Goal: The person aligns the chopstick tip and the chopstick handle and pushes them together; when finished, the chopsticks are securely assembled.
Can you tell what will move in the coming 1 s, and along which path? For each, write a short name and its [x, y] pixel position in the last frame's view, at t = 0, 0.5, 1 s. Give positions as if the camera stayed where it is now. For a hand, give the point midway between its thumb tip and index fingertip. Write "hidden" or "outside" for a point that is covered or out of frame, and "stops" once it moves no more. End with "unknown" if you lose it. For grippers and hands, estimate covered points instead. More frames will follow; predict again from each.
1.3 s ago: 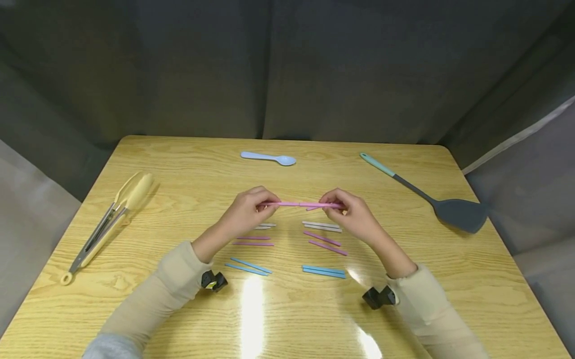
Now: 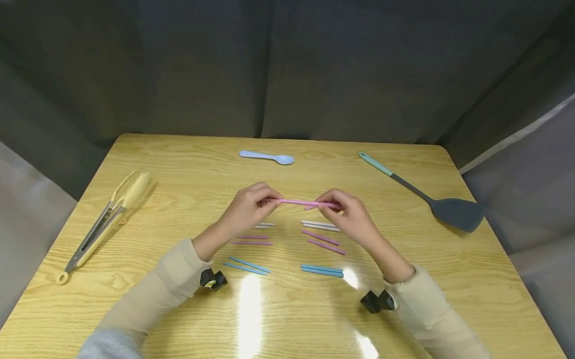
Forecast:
pink chopstick tip: [287, 201] [283, 192] [358, 194]
pink chopstick handle: [319, 203] [316, 202] [372, 222]
left hand: [290, 202] [289, 187] [272, 182]
right hand: [325, 205] [334, 207] [381, 230]

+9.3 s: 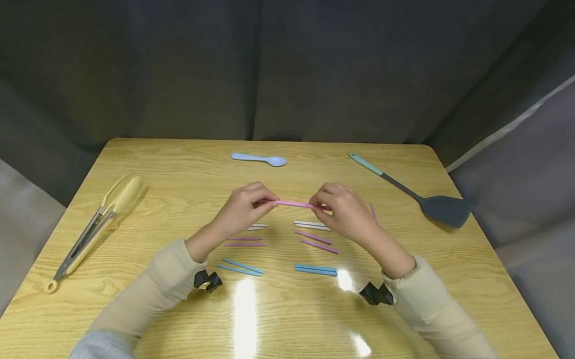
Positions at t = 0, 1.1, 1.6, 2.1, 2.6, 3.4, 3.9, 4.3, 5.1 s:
pink chopstick tip: [283, 202] [387, 208] [379, 218] stops
pink chopstick handle: [307, 205] [398, 234] [393, 245] [384, 242] [384, 242] [384, 242] [384, 242] [384, 242] hidden
white chopstick tip: [259, 225] [259, 225] [259, 225] [259, 225] [259, 225] [259, 225] [252, 223] [251, 214] [253, 199]
white chopstick handle: [310, 222] [310, 222] [310, 222] [310, 222] [310, 222] [310, 222] [305, 220] [307, 214] [310, 203]
left hand: [287, 203] [264, 187] [260, 187] [261, 200] [258, 214] [258, 223] [257, 222] [259, 216] [269, 200]
right hand: [319, 207] [405, 239] [399, 247] [387, 218] [338, 220] [323, 222] [323, 221] [324, 216] [323, 204]

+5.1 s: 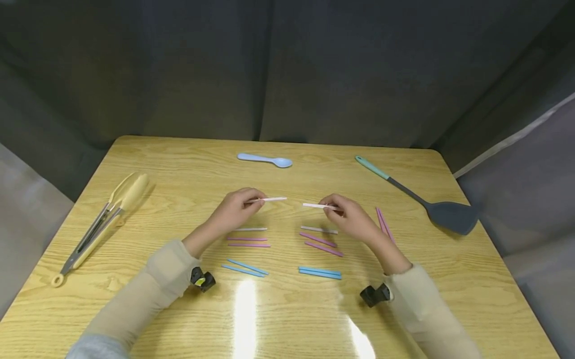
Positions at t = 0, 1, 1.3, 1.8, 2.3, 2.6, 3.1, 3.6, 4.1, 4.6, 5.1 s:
white chopstick tip: [271, 198] [282, 202] [283, 203] [286, 206] [283, 208] [283, 207] [281, 207] [335, 194] [397, 214] [394, 225] [389, 223]
white chopstick handle: [318, 205] [316, 203] [315, 204] [314, 207] [311, 208] [309, 208] [305, 211] [356, 214] [408, 244] [408, 250] [398, 249]
left hand: [275, 201] [285, 205] [287, 205] [289, 208] [286, 210] [287, 209] [287, 206] [273, 194] [266, 196] [264, 199] [264, 208]
right hand: [329, 207] [326, 207] [327, 207] [326, 210] [322, 210] [320, 209] [321, 212] [373, 222] [415, 250] [414, 256] [404, 240]

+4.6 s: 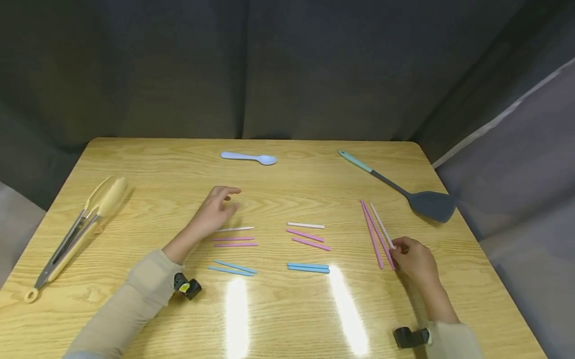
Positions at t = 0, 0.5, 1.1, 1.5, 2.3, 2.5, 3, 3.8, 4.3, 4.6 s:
white chopstick tip: [234, 229] [234, 229] [236, 230] [236, 231] [234, 210] [231, 204] [225, 195] [244, 206] [248, 210] [248, 209]
white chopstick handle: [306, 225] [306, 225] [302, 225] [297, 225] [304, 214] [304, 210] [302, 204] stops
left hand: [249, 197] [250, 207] [247, 224] [245, 229] [245, 213] [246, 206] [248, 198] [267, 202] [269, 203] [271, 206]
right hand: [397, 245] [388, 230] [321, 222] [313, 222] [318, 215] [318, 211] [316, 205] stops

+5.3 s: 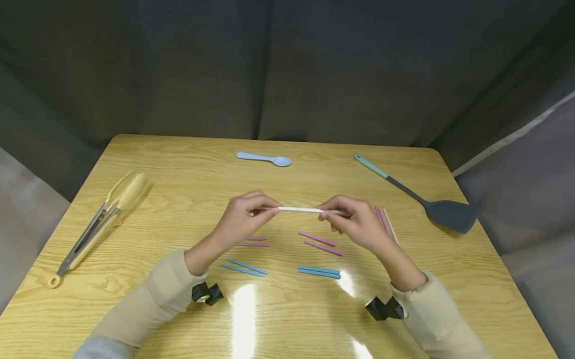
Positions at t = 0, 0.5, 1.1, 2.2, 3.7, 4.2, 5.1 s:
white chopstick tip: [285, 208] [286, 207] [286, 206] [291, 202] [398, 213] [393, 223] [390, 225]
white chopstick handle: [316, 210] [316, 209] [317, 207] [323, 205] [417, 241] [410, 253] hidden
left hand: [289, 210] [290, 208] [291, 208] [294, 204] [263, 185] [261, 190] [264, 225]
right hand: [328, 213] [327, 212] [326, 209] [334, 209] [428, 249] [419, 259] [357, 237]

